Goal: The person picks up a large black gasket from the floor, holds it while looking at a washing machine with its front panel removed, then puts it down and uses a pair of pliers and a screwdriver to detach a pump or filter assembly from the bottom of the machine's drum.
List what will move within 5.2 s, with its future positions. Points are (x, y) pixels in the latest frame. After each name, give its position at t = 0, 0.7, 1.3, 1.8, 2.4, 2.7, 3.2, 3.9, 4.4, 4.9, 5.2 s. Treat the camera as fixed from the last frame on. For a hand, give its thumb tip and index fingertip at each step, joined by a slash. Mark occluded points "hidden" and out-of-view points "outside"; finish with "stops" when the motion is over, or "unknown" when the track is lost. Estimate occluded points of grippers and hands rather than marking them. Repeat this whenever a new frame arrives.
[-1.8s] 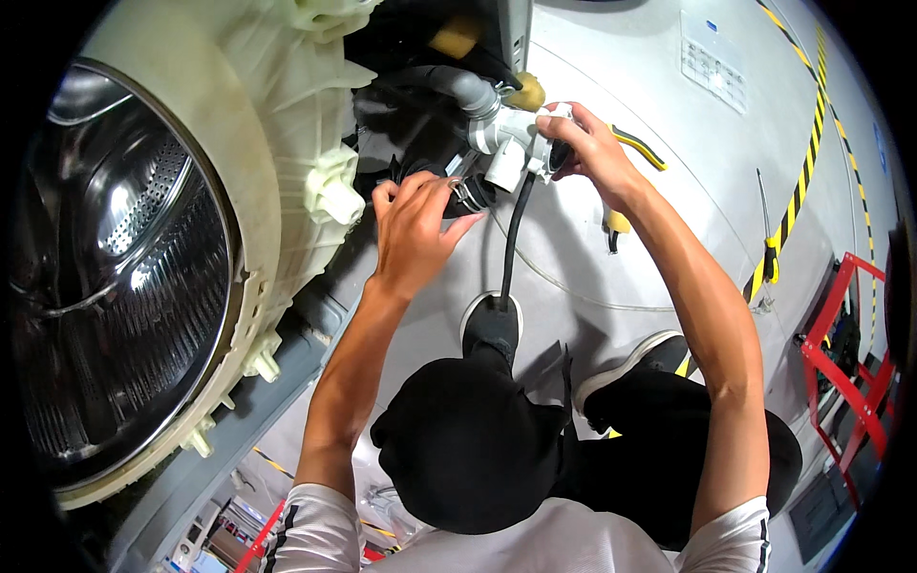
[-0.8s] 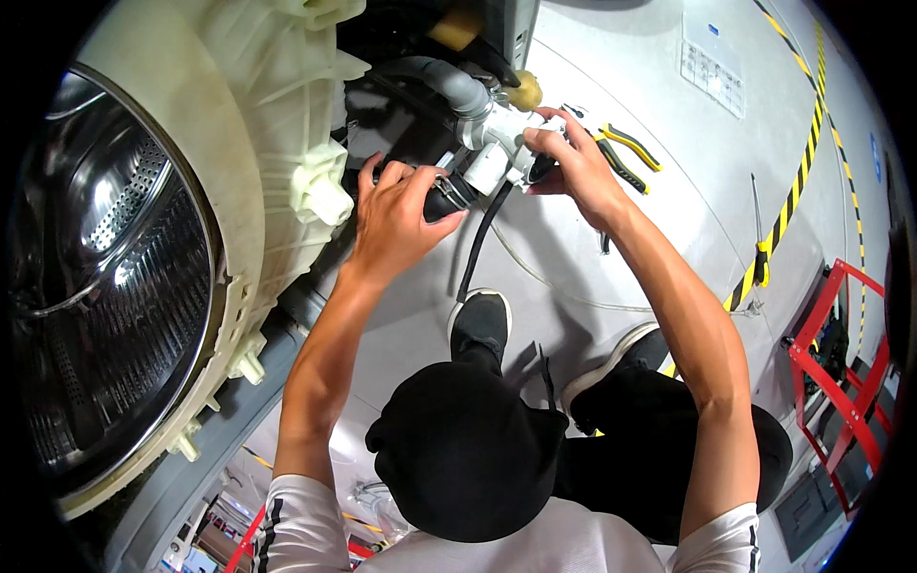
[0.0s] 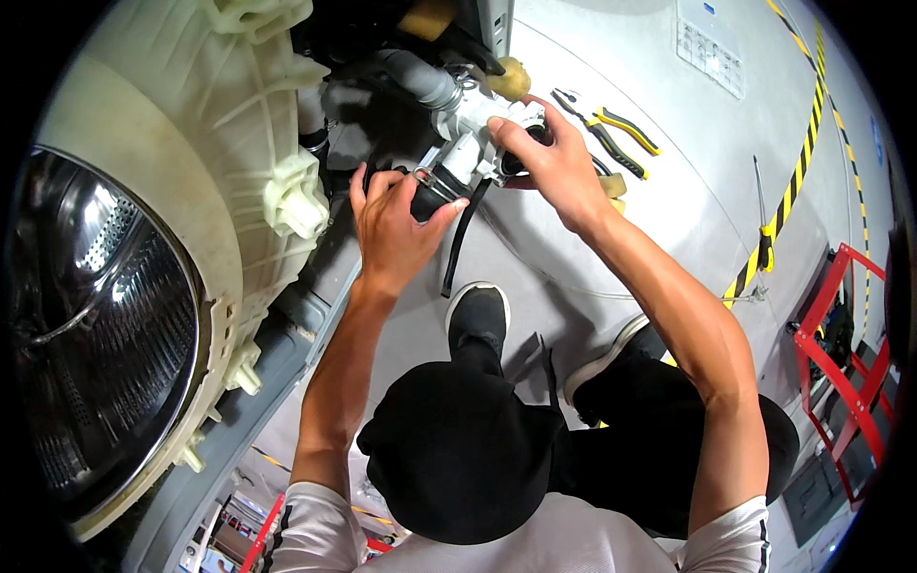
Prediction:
yellow and black pliers: (605, 127) (605, 127) (606, 131) (593, 124) (614, 127) (669, 148) (573, 215) (456, 292) (383, 271) (443, 271) (497, 248)
left hand: (461, 206)/(423, 178) (461, 200)/(424, 176) (459, 192)/(427, 171) (468, 196)/(427, 171) (468, 199)/(417, 154) (461, 214)/(417, 161) (558, 330)/(539, 209) (452, 309)/(425, 254) (383, 306)/(356, 275) (450, 308)/(401, 258) (462, 288)/(424, 248)
right hand: (493, 122)/(509, 106) (486, 129)/(511, 107) (609, 140)/(623, 116) (619, 158)/(630, 116) (626, 160)/(635, 137) (668, 176)/(661, 166) (557, 301)/(547, 204) (454, 344)/(449, 289) (501, 290)/(506, 267) (464, 295)/(469, 287) (491, 279)/(494, 276)

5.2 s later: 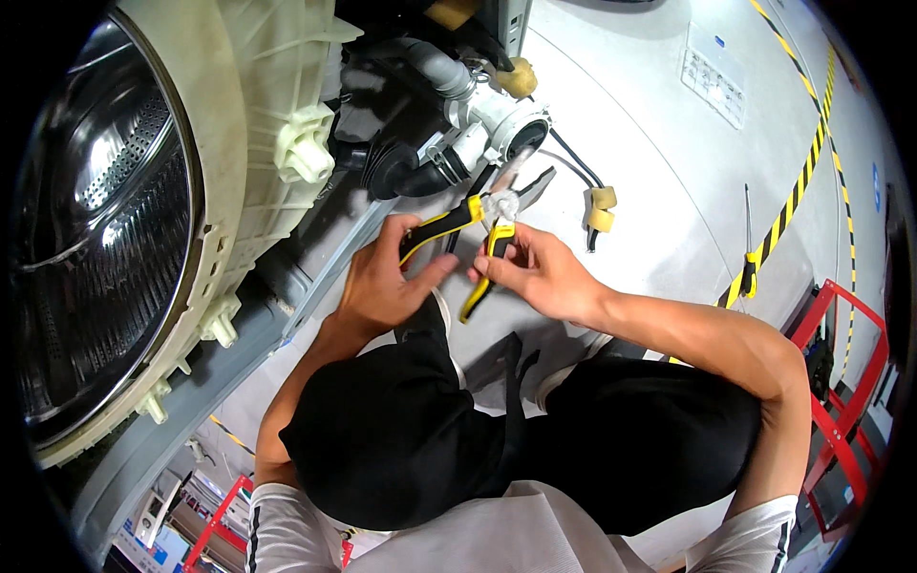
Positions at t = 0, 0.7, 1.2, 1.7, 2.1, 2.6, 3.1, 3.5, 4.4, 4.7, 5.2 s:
yellow and black pliers: (489, 219) (403, 222) (401, 209) (404, 199) (406, 197) (406, 199) (405, 198) (401, 196) (398, 205) stops
left hand: (448, 267)/(416, 227) (356, 240)/(350, 220) (357, 222)/(346, 203) (395, 281)/(344, 194) (402, 302)/(352, 193) (400, 292)/(357, 191) (386, 288)/(354, 192) (376, 285)/(352, 191) (377, 292)/(336, 193) (375, 277)/(337, 200) (366, 276)/(342, 209)
right hand: (477, 261)/(481, 261) (394, 270)/(404, 274) (388, 252)/(395, 258) (388, 239)/(397, 247) (390, 239)/(396, 245) (391, 240)/(393, 243) (382, 204)/(382, 222) (393, 184)/(365, 184) (373, 188)/(367, 189) (369, 190)/(365, 191) (370, 186)/(361, 196)

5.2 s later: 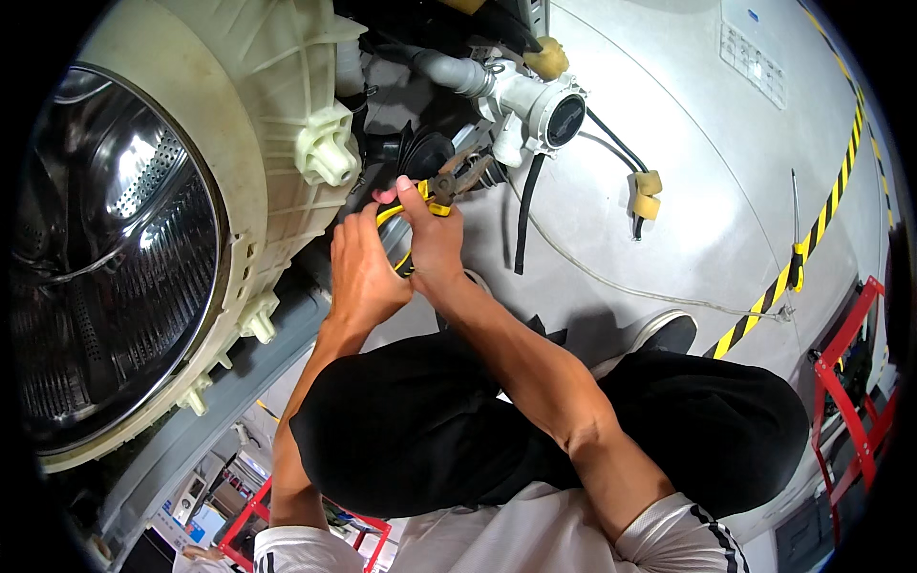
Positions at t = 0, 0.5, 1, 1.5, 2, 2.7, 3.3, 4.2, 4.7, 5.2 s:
black rubber hose with spring clamp: (463, 166) (463, 166) (470, 162) (471, 162) (466, 157) (468, 155) (471, 151) (465, 143) stops
yellow and black pliers: (431, 198) (428, 198) (426, 194) (422, 193) (417, 196) (424, 191) (422, 189) (414, 181) stops
right hand: (403, 178)/(395, 188) (405, 185)/(395, 211) (611, 105)/(605, 119) (537, 77)/(542, 93) (527, 88)/(540, 102) (530, 97)/(537, 105) (463, 170)/(469, 146) (470, 135)/(463, 133) (466, 165)/(468, 147) (456, 160)/(459, 139)

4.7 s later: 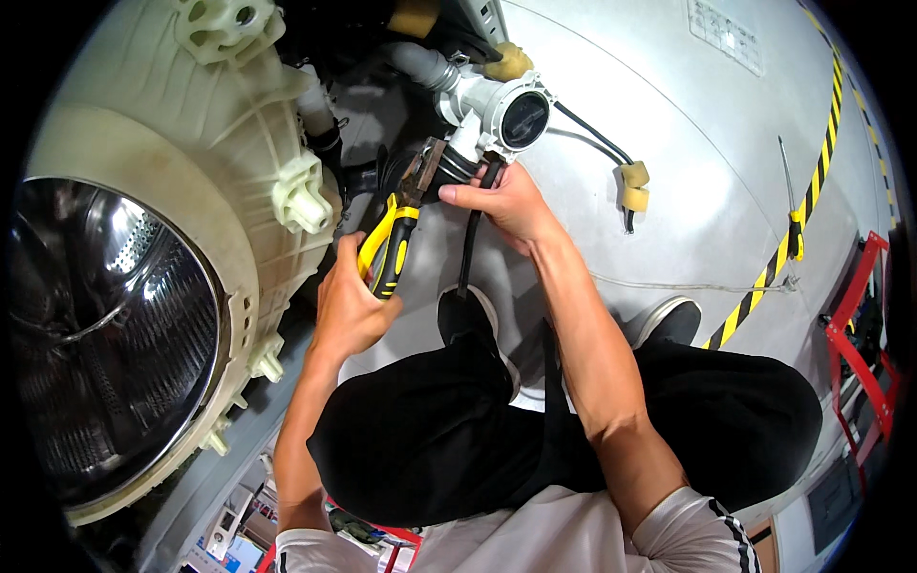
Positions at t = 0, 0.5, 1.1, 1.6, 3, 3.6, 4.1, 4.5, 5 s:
left hand: (392, 294)/(362, 237) (397, 295)/(367, 237) (395, 291)/(367, 234) (402, 289)/(372, 235) (424, 288)/(387, 234) (413, 280)/(381, 225) stops
right hand: (446, 184)/(446, 165) (436, 180)/(437, 157) (550, 78)/(487, 96) (582, 68)/(492, 89) (487, 82)/(478, 94) (503, 77)/(481, 94) (520, 75)/(487, 91) (513, 78)/(488, 89) (519, 74)/(494, 85)

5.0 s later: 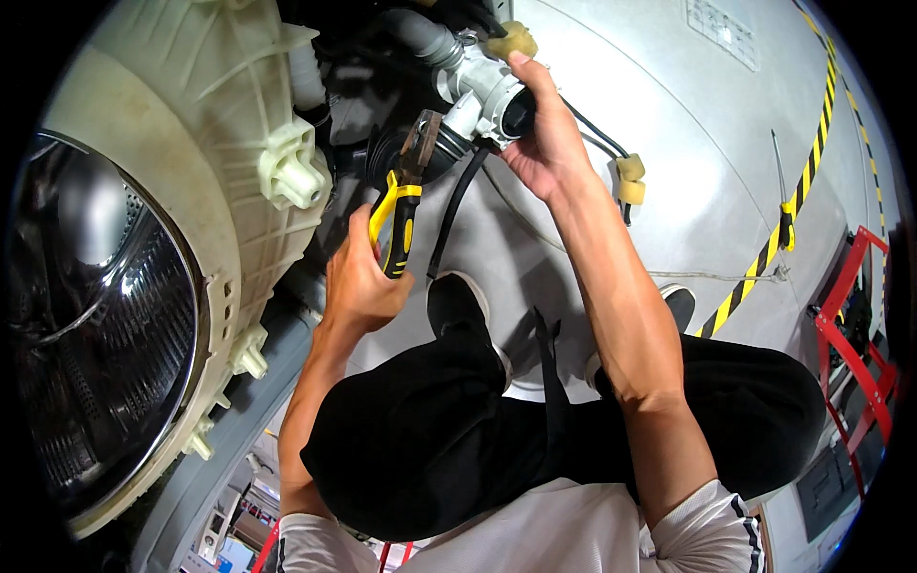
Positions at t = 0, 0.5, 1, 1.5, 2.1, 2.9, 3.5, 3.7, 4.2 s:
left hand: (398, 268)/(368, 206) (407, 264)/(373, 204) (395, 268)/(370, 207) (398, 268)/(368, 207) (396, 271)/(358, 188) (392, 271)/(369, 192) stops

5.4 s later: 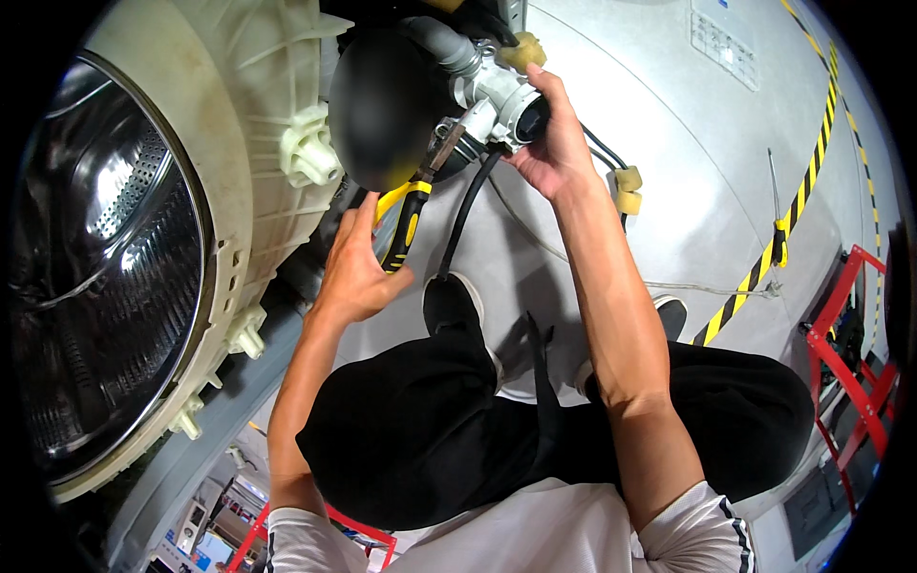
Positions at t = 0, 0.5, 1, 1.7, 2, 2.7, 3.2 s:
left hand: (402, 266)/(379, 186) (416, 266)/(375, 190) (408, 268)/(379, 190) (423, 264)/(390, 199) (436, 263)/(396, 199) (419, 258)/(384, 189) (418, 256)/(385, 189)
right hand: (530, 66)/(505, 77) (533, 68)/(502, 79) (542, 64)/(493, 77) stops

